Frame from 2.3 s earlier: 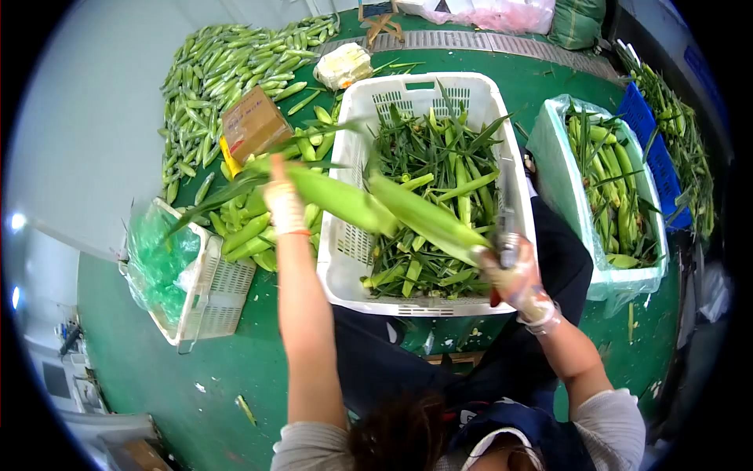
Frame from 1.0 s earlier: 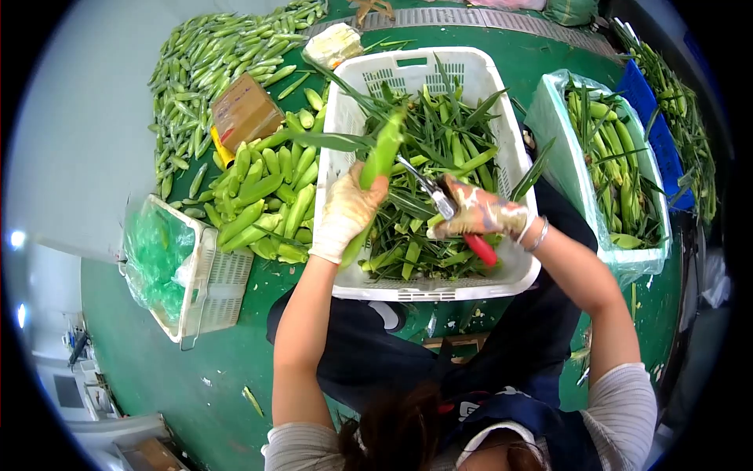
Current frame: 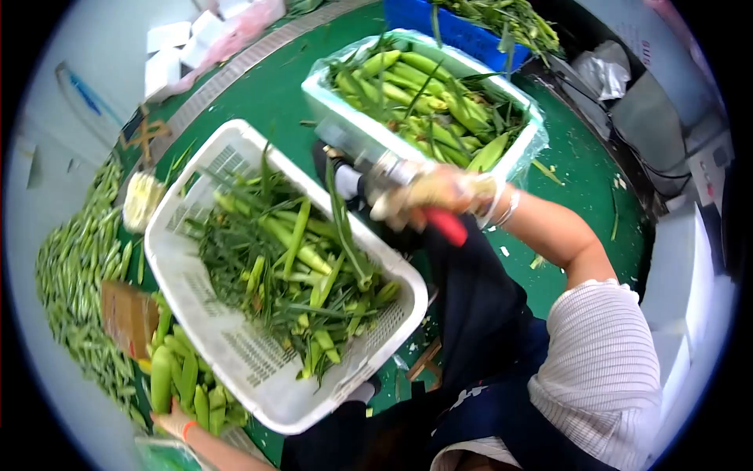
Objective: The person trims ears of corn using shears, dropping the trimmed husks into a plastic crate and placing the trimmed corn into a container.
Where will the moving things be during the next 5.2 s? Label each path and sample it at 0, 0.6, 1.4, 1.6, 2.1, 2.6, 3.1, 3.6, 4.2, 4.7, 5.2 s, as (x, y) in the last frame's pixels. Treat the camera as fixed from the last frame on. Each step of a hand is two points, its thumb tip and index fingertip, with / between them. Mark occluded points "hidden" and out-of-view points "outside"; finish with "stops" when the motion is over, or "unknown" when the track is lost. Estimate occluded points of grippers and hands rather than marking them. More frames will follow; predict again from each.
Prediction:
red-handled pruning shears: (398, 179) (459, 102) (317, 320) (282, 324) (304, 329) (276, 313) (267, 306) (470, 124) (472, 91) (232, 231) (237, 373)
ear of corn in green husk: hidden hidden (249, 343) (251, 357) (250, 382) (245, 389) (241, 377) hidden hidden hidden hidden
ear of corn in green husk: hidden hidden hidden hidden hidden hidden hidden hidden (461, 124) (213, 331) (187, 361)
left hand: (141, 392)/(148, 388) (126, 370)/(136, 363) (262, 347)/(236, 321) (267, 353)/(234, 333) (237, 371)/(247, 350) (238, 375)/(250, 360) (244, 368)/(230, 353) (169, 389)/(161, 394) (168, 350)/(173, 342) (190, 316)/(191, 298) (156, 375)/(163, 362)
right hand: (379, 211)/(386, 212) (466, 118)/(473, 107) (344, 347)/(318, 309) (301, 331)/(288, 301) (311, 354)/(315, 337) (293, 332)/(306, 324) (284, 328)/(295, 310) (461, 144)/(473, 147) (462, 107)/(469, 95) (244, 273)/(230, 255) (244, 384)/(226, 350)

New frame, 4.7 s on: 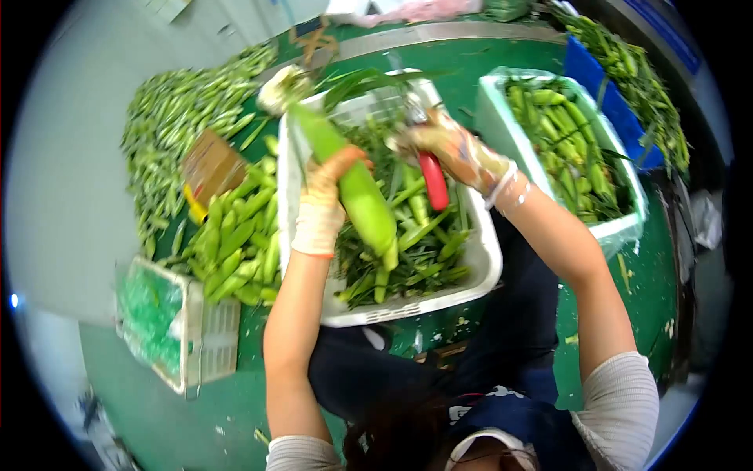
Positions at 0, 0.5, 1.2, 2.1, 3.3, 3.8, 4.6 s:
red-handled pruning shears: (420, 127) (322, 236) (366, 222) (575, 141) (388, 267) (341, 251) (360, 211)
ear of corn in green husk: (351, 183) (272, 211) (311, 238) hidden hidden hidden hidden
ear of corn in green husk: hidden hidden hidden hidden (360, 235) (256, 209) (280, 216)
left hand: (347, 158)/(349, 152) (234, 203)/(248, 199) (325, 227)/(310, 204) (187, 214)/(197, 210) (346, 190)/(374, 189) (205, 219)/(221, 204) (234, 197)/(250, 186)
right hand: (411, 157)/(403, 143) (320, 249)/(332, 212) (361, 250)/(361, 221) (568, 140)/(575, 142) (398, 237)/(382, 227) (332, 275)/(351, 231) (347, 237)/(349, 228)

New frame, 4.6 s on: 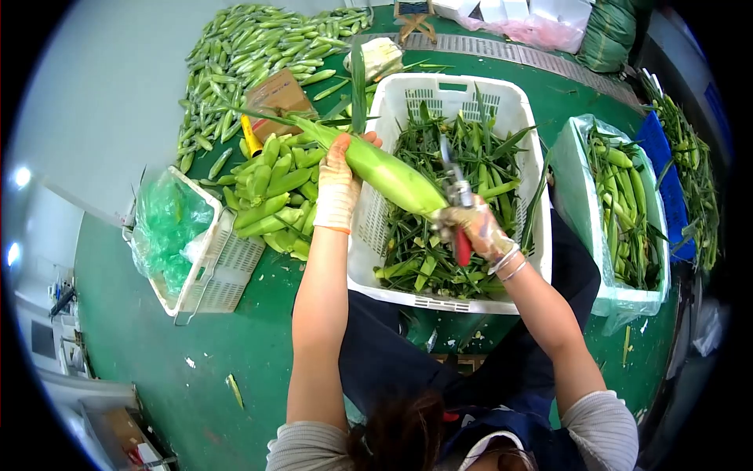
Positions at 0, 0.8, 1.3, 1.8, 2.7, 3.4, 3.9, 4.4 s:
red-handled pruning shears: (460, 195) (450, 216) (467, 213) (467, 230) (619, 222) (665, 188) (450, 224) (467, 215)
ear of corn in green husk: (379, 171) (391, 218) (391, 225) (401, 237) hidden hidden hidden hidden
ear of corn in green husk: hidden hidden hidden hidden hidden (608, 148) (386, 153) (414, 186)
left hand: (337, 134)/(352, 131) (416, 206)/(415, 201) (419, 211)/(417, 210) (414, 226)/(428, 234) (249, 138)/(260, 139) (529, 168)/(535, 171) (325, 135)/(333, 138) (402, 134)/(409, 138)
right hand: (441, 215)/(442, 208) (439, 242)/(443, 216) (453, 235)/(463, 237) (469, 260)/(448, 238) (611, 224)/(617, 227) (636, 174)/(636, 165) (431, 240)/(460, 211) (439, 236)/(451, 221)

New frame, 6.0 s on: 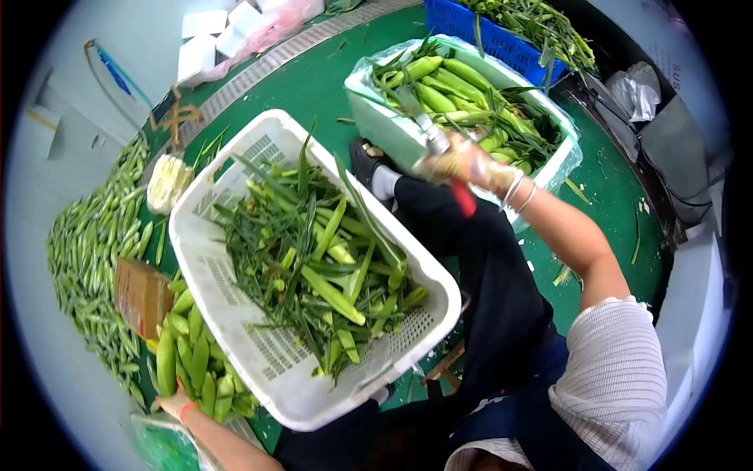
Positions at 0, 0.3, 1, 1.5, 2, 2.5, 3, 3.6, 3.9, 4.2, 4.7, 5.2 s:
red-handled pruning shears: (437, 141) (474, 135) (570, 76) (293, 306) (295, 352) (296, 341) (334, 337) (469, 125) (458, 128) (474, 99) (266, 260) (301, 377)
ear of corn in green husk: hidden hidden (485, 73) (232, 354) (241, 365) (277, 396) (265, 380) (167, 365) hidden hidden hidden hidden
ear of corn in green husk: hidden hidden hidden hidden hidden hidden hidden hidden hidden (452, 111) (282, 358) (195, 350)
left hand: (158, 374)/(163, 378) (143, 374)/(152, 369) (288, 316)/(310, 300) (172, 340)/(185, 334) (230, 339)/(221, 338) (283, 366)/(272, 349) (280, 367)/(266, 346) (174, 378)/(171, 392) (135, 346)/(144, 349) (180, 306)/(185, 296) (250, 362)/(260, 313) (157, 378)/(162, 358)
right hand: (425, 171)/(432, 163) (473, 144)/(479, 136) (512, 106)/(507, 66) (292, 320)/(282, 298) (305, 384)/(283, 329) (310, 368)/(302, 345) (347, 371)/(336, 333) (454, 143)/(466, 133) (454, 141)/(467, 130) (453, 120)/(462, 83) (266, 280)/(260, 287) (309, 401)/(295, 351)

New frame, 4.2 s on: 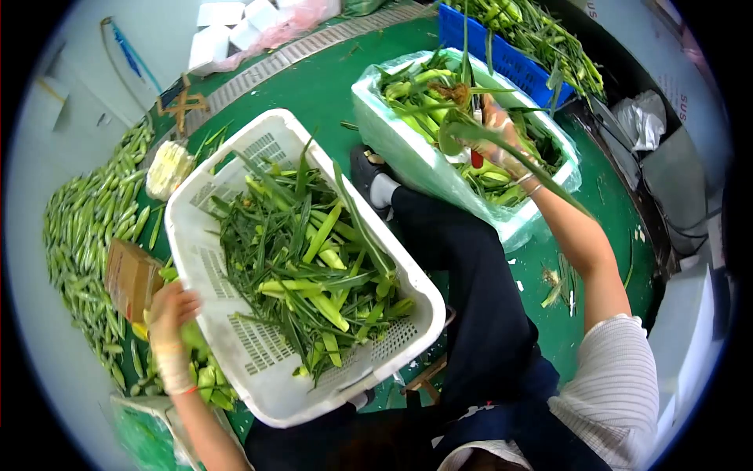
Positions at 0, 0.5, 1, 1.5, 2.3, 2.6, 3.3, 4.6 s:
red-handled pruning shears: (476, 118) (256, 259) (282, 375) (296, 355) (268, 331) (290, 355) (428, 139) (350, 247)
ear of corn in green husk: (454, 127) (264, 355) (180, 338) (182, 358) (234, 396) (224, 394) (157, 356) hidden
left hand: (170, 295)/(175, 284) (232, 356)/(246, 309) (140, 361)/(147, 343) (144, 356)/(153, 342) (235, 390)/(244, 367) (238, 397)/(233, 372) (137, 370)/(141, 371) (255, 319)/(250, 302)
right hand: (454, 137)/(466, 101) (254, 279)/(249, 284) (287, 400)/(278, 350) (291, 382)/(298, 364) (277, 365)/(290, 355) (300, 389)/(292, 343) (412, 164)/(422, 160) (334, 316)/(330, 280)

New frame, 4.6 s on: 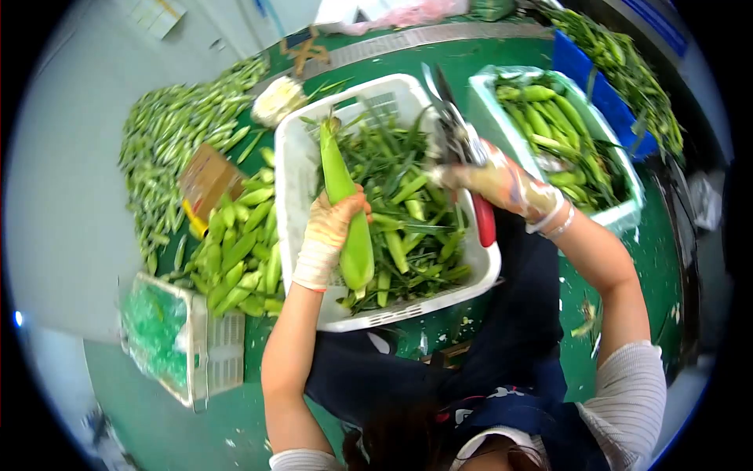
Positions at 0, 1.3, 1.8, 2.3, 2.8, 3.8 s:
red-handled pruning shears: (466, 147) (532, 131) (583, 139) (499, 212) (394, 244) (386, 237)
ear of corn in green husk: hidden hidden (548, 133) (415, 182) (280, 207) (301, 238)
loose green corn husk: hidden hidden hidden (418, 229) (356, 287) (356, 287)
left hand: (364, 195)/(360, 187) (183, 202)/(188, 207) (309, 164)/(314, 170) (375, 139)/(397, 142) (224, 198)/(242, 194) (289, 198)/(307, 205)
right hand: (441, 187)/(442, 171) (527, 137)/(532, 142) (568, 145)/(569, 149) (479, 236)/(477, 213) (378, 268)/(391, 240) (378, 264)/(388, 232)

